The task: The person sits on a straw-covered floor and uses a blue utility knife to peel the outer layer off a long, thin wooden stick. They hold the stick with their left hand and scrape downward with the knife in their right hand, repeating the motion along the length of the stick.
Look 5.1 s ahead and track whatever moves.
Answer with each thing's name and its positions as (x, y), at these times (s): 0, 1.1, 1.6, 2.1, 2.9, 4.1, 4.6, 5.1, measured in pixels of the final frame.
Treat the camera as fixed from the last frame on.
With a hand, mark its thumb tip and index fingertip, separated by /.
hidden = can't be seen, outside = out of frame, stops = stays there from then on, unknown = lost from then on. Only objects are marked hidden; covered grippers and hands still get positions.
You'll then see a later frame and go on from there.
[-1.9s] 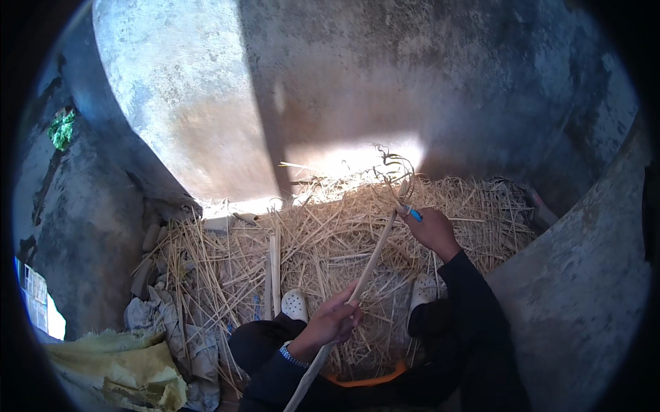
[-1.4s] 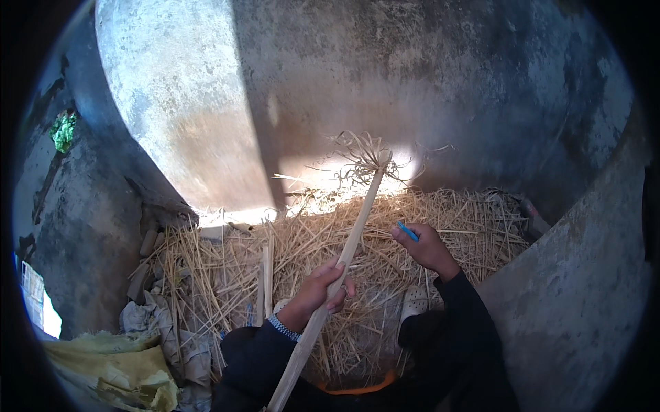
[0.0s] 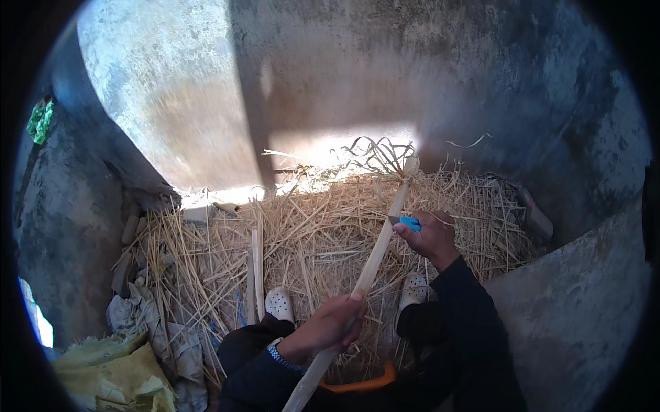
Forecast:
blue utility knife: (409, 222) (410, 221) (388, 250) (388, 240) (417, 211) (405, 219) (395, 253) (380, 261)
left hand: (358, 291)/(362, 316) (366, 291)/(377, 309) (359, 273)/(376, 274) (360, 282)/(373, 286) (372, 293)/(383, 297) (377, 302)/(382, 302) (361, 294)/(373, 295) (359, 298)/(368, 297)
right hand: (390, 232)/(414, 235) (393, 219)/(399, 235) (373, 257)/(399, 254) (368, 250)/(395, 244) (398, 212)/(421, 225) (388, 227)/(414, 218) (379, 257)/(405, 257) (365, 266)/(395, 261)

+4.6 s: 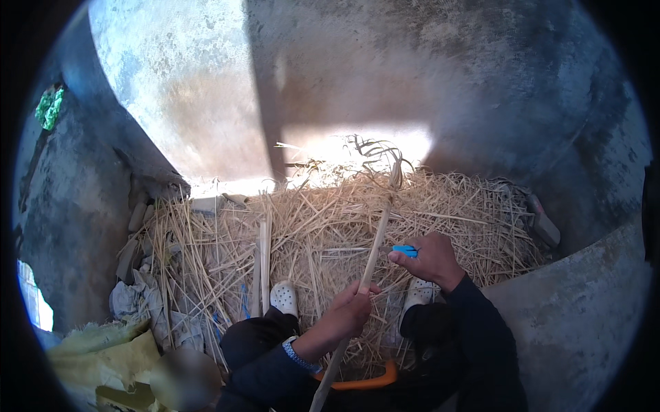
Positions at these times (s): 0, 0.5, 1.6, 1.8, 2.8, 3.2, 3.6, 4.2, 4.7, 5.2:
long wooden stick: (367, 276) (365, 280) (366, 287) (364, 286) (362, 283) (375, 287) (367, 288) (356, 287) (359, 290) (361, 290)
blue utility knife: (406, 251) (390, 259) (409, 222) (408, 238) (394, 245) (421, 213) (412, 231) (388, 257) (405, 234) (404, 230)
left hand: (369, 292)/(381, 293) (368, 295)/(377, 295) (367, 305)/(373, 299) (361, 293)/(376, 295) (363, 288)/(377, 287) (374, 302)/(386, 298) (364, 295)/(379, 294) (352, 290)/(369, 298) (356, 297)/(371, 308) (361, 303)/(372, 308)
right hand: (389, 255)/(415, 256) (376, 263)/(405, 260) (393, 220)/(413, 236) (387, 240)/(412, 255) (375, 256)/(402, 248) (403, 213)/(429, 226) (408, 208)/(411, 246) (373, 260)/(399, 259) (384, 244)/(409, 250) (386, 236)/(412, 233)

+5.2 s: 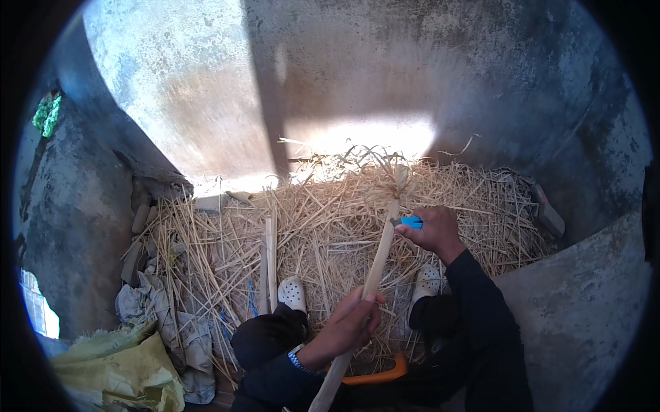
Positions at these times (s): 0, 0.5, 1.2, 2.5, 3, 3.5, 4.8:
blue utility knife: (411, 221) (411, 214) (397, 232) (395, 247) (403, 235) (390, 253) (428, 210)
left hand: (373, 296)/(383, 302) (369, 282)/(378, 290) (367, 287)/(376, 295) (366, 283)/(377, 291) (368, 289)/(379, 298) (358, 285)/(371, 295) (369, 291)/(376, 308)
right hand: (394, 228)/(419, 225) (402, 220)/(420, 237) (383, 240)/(409, 244) (379, 254)/(404, 253) (386, 243)/(409, 246) (380, 252)/(408, 255) (409, 213)/(425, 223)

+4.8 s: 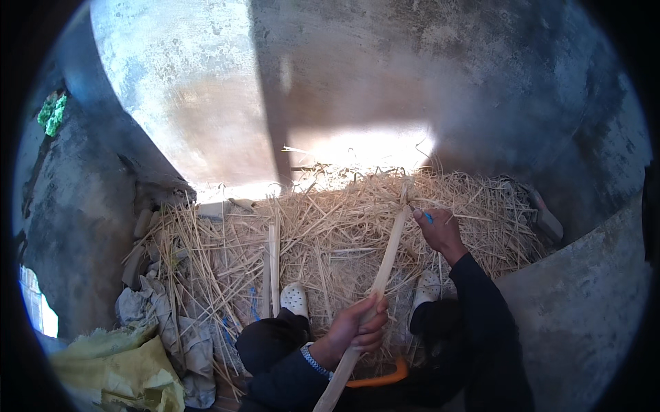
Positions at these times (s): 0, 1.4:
blue utility knife: (426, 216) (391, 257)
right hand: (408, 219)/(423, 229) (378, 266)/(404, 262)

